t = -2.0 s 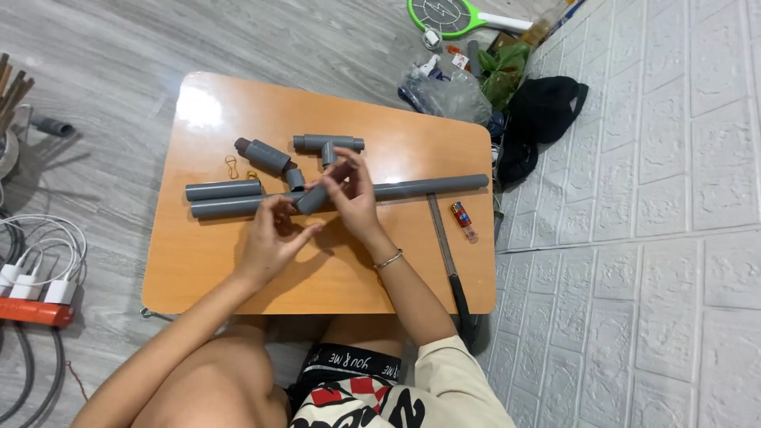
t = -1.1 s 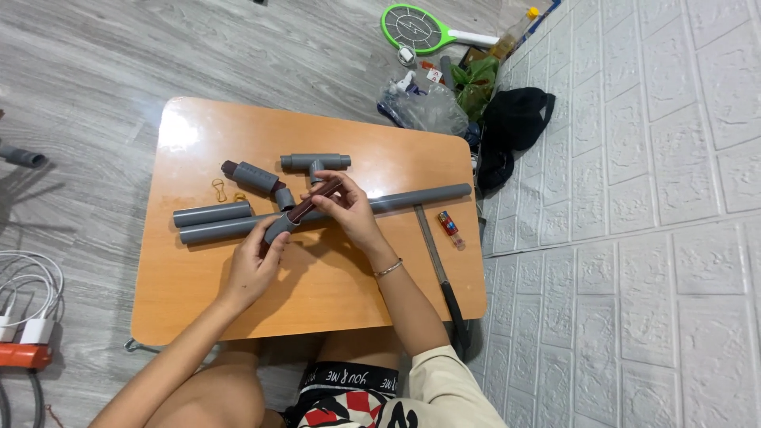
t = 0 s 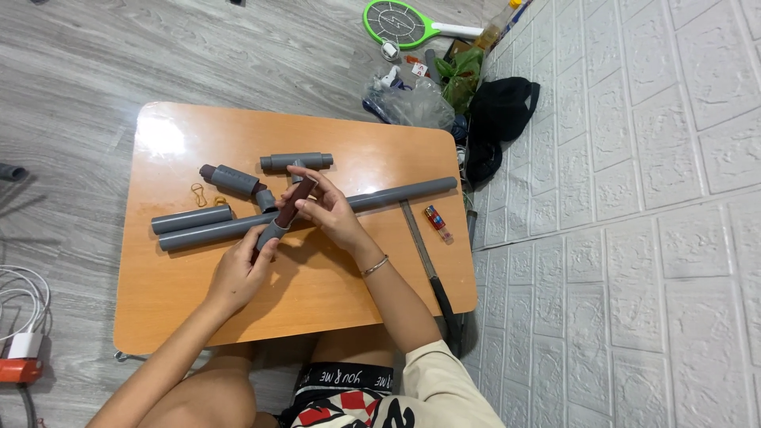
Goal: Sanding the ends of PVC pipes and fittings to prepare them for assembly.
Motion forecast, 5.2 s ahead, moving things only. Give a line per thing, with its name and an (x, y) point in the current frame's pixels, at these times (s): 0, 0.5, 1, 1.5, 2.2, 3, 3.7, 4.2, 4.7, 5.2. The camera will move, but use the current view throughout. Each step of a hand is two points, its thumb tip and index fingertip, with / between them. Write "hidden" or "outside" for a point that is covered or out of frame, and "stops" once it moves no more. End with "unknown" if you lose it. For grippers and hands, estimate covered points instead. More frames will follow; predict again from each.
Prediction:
dark red sandpaper roll: (295, 202) (306, 202) (317, 202) (329, 202) (300, 202) (289, 206) (280, 203) (283, 205) (286, 201) (289, 202)

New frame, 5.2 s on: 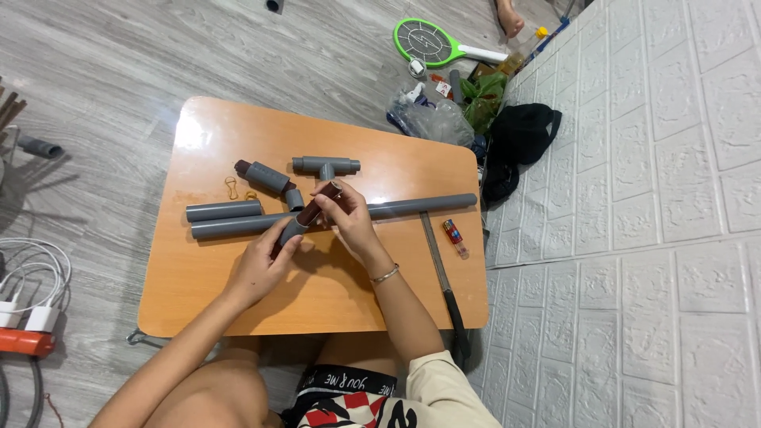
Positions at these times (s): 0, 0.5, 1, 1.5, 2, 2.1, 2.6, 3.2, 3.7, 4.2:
short gray PVC pipe piece: (291, 231) (294, 232) (272, 222) (272, 223) (270, 221) (270, 223) (263, 213) (267, 222) (267, 225) (271, 227)
dark red sandpaper roll: (319, 204) (322, 205) (288, 210) (286, 210) (278, 207) (277, 208) (291, 198) (282, 209) (276, 213) (274, 213)
left hand: (301, 236)/(300, 219) (303, 240)/(302, 221) (272, 222)/(280, 212) (276, 225)/(282, 217) (275, 221)/(278, 207) (270, 220)/(275, 205) (264, 224)/(263, 204) (275, 231)/(273, 205) (275, 235)/(275, 214) (277, 239)/(275, 220)
right hand: (316, 197)/(313, 191) (320, 195)/(317, 193) (289, 226)/(284, 209) (287, 229)/(281, 213) (280, 223)/(275, 207) (283, 219)/(277, 204) (287, 213)/(284, 196) (280, 222)/(274, 208) (285, 222)/(271, 212) (283, 220)/(267, 212)

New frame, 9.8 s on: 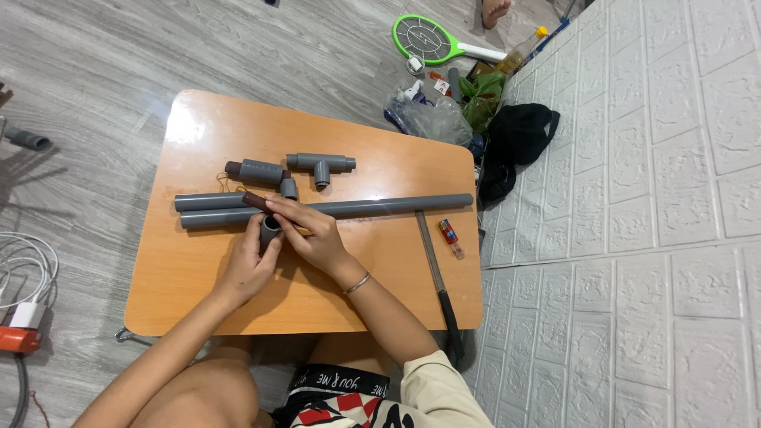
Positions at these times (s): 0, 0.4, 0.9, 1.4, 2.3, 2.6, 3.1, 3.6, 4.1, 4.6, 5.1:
short gray PVC pipe piece: (269, 229) (269, 230) (265, 228) (258, 226) (266, 228) (275, 238) (266, 230) (262, 232) (255, 231) (253, 230) (249, 226)

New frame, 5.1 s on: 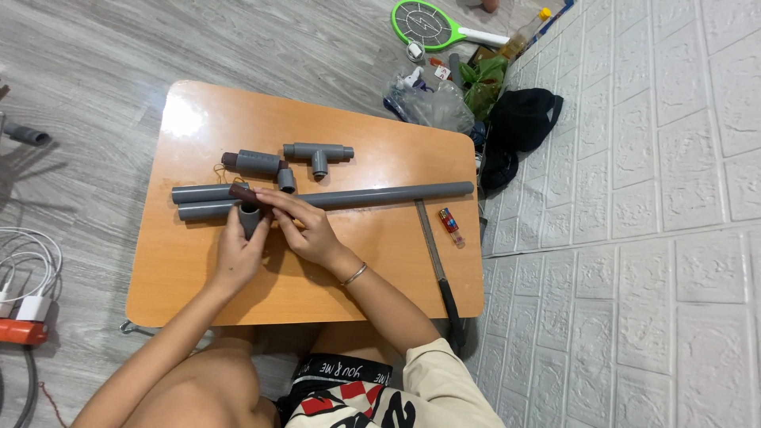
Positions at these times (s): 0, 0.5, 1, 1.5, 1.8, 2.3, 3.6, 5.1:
dark red sandpaper roll: (258, 200) (256, 200) (289, 173) (298, 170) (296, 177) (296, 179) (291, 177) (264, 203)
right hand: (275, 206)/(256, 194) (272, 209)/(254, 196) (308, 178)/(294, 165) (306, 180)/(303, 163) (304, 184)/(302, 171) (304, 188)/(297, 167) (300, 186)/(292, 166) (277, 207)/(261, 191)

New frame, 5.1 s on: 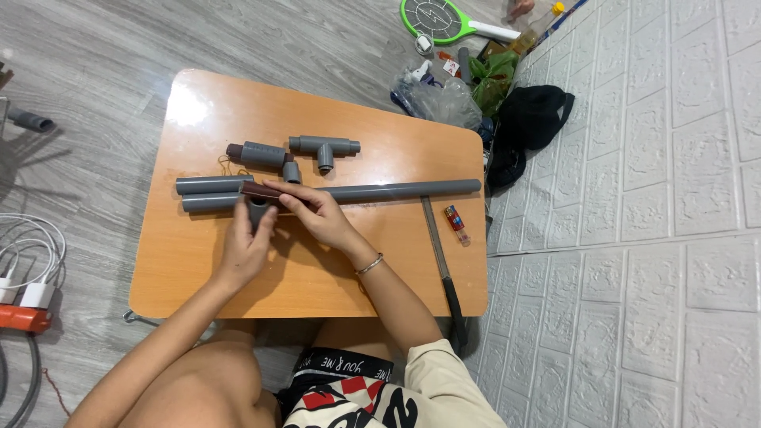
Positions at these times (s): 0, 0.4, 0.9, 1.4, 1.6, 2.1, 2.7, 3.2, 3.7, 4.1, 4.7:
dark red sandpaper roll: (269, 194) (305, 162) (271, 195) (268, 202) (265, 205) (265, 198) (255, 210) (274, 188) (295, 177) (280, 197) (278, 197)
left hand: (276, 212)/(273, 204) (264, 207)/(258, 192) (279, 212)/(271, 193) (271, 209)/(267, 204) (285, 228)/(275, 232) (278, 223)/(265, 202) (279, 213)/(270, 233) (287, 212)/(279, 232) (271, 209)/(247, 195) (276, 212)/(257, 206) (275, 214)/(259, 209)
right hand: (281, 197)/(266, 181) (321, 173)/(307, 151) (282, 198)/(269, 183) (281, 197)/(263, 187) (273, 203)/(256, 189) (274, 208)/(257, 185) (275, 217)/(251, 198) (290, 199)/(268, 176) (313, 186)/(306, 175) (296, 191)/(293, 189) (288, 197)/(291, 196)

